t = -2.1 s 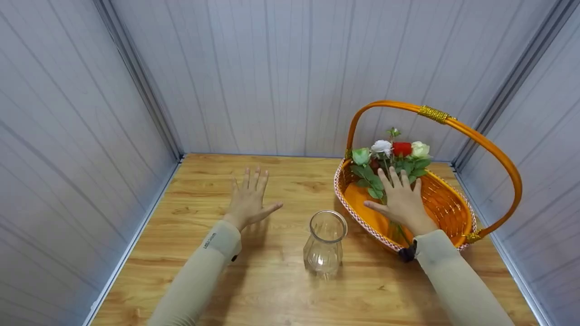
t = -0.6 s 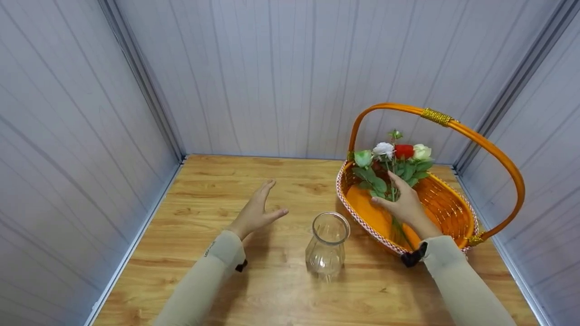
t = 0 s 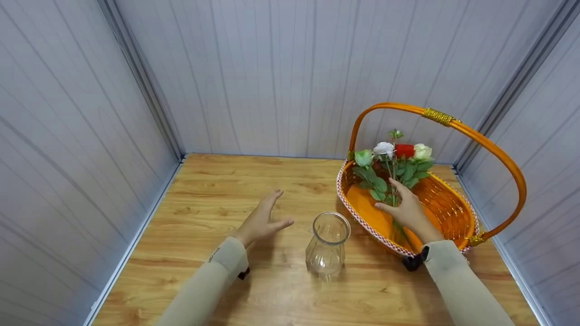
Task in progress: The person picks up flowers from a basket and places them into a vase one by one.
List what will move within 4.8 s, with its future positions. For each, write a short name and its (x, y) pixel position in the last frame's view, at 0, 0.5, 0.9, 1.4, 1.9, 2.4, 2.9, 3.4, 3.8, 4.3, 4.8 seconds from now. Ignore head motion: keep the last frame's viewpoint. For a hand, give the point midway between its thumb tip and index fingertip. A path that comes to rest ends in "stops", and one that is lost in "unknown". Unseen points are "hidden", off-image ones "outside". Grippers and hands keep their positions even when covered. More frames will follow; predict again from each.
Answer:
left hand: (285, 203) (290, 213) (296, 221) (302, 231) (308, 237) (314, 241) (316, 244) (318, 247) stops
right hand: (379, 189) (381, 196) (384, 199) (387, 206) (389, 212) (394, 215) (394, 218) (395, 221) (395, 220) (396, 217) (396, 208)

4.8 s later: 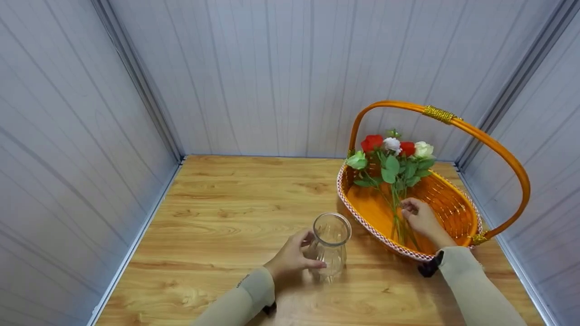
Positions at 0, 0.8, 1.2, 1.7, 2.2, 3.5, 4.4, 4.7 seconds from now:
red rose: (389, 177) (392, 172) (387, 170) (379, 166) (374, 160) (364, 143) (351, 152) (346, 155)
right hand: (397, 207) (397, 204) (393, 203) (386, 199) (376, 196) (354, 184) (339, 194) (338, 198)

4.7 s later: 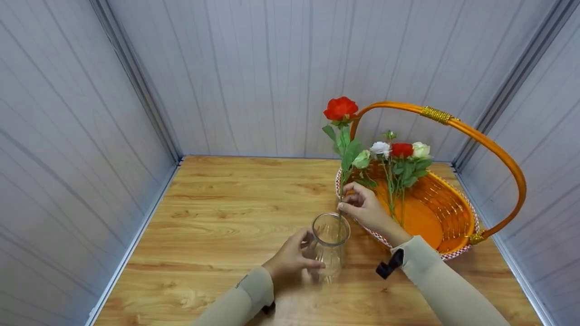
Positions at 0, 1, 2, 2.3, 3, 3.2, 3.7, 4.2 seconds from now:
red rose: (344, 156) (336, 175) (321, 196) stops
right hand: (337, 198) (330, 212) (335, 214) (343, 211) (361, 205) (364, 205) (369, 206) (379, 204)

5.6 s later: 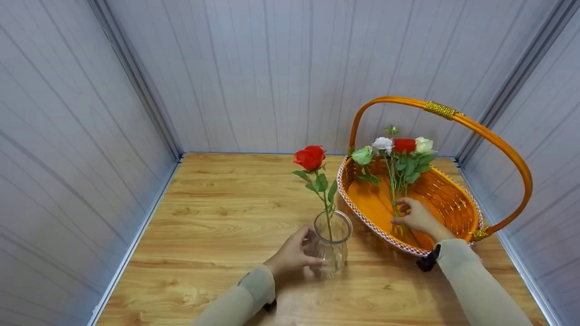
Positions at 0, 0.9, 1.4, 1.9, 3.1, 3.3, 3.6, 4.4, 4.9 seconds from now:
light green rose: (374, 176) (375, 177) (375, 176) (378, 171) (372, 156) (372, 154) (370, 155) (368, 149) (367, 145)
right hand: (390, 211) (393, 207) (394, 206) (393, 200) (379, 187) (378, 185) (374, 185) (365, 179) (361, 175)

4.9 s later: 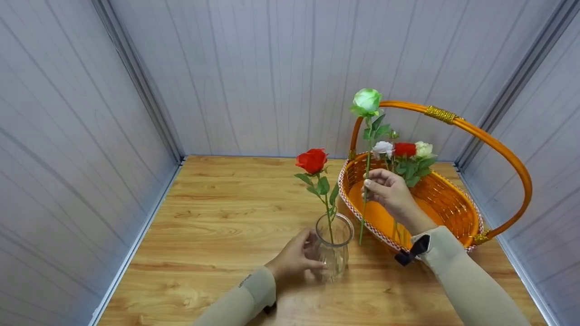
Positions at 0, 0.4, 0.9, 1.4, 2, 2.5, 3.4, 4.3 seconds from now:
light green rose: (369, 149) (369, 145) (363, 147) (356, 159) (350, 174) (347, 184) (342, 195) (338, 194)
right hand: (362, 179) (359, 174) (351, 180) (346, 191) (343, 205) (341, 214) (338, 214) (354, 212)

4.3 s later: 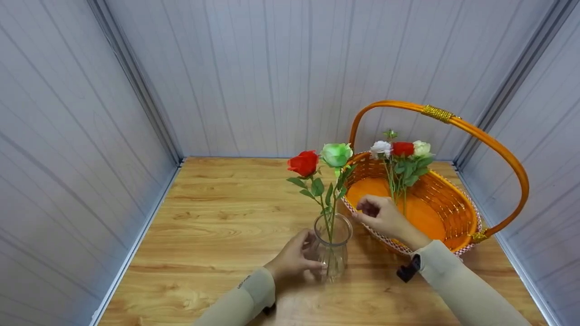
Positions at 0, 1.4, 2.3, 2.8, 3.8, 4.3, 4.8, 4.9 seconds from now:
right hand: (352, 212) (369, 209) (378, 205) (384, 199) (389, 206) (390, 211) stops

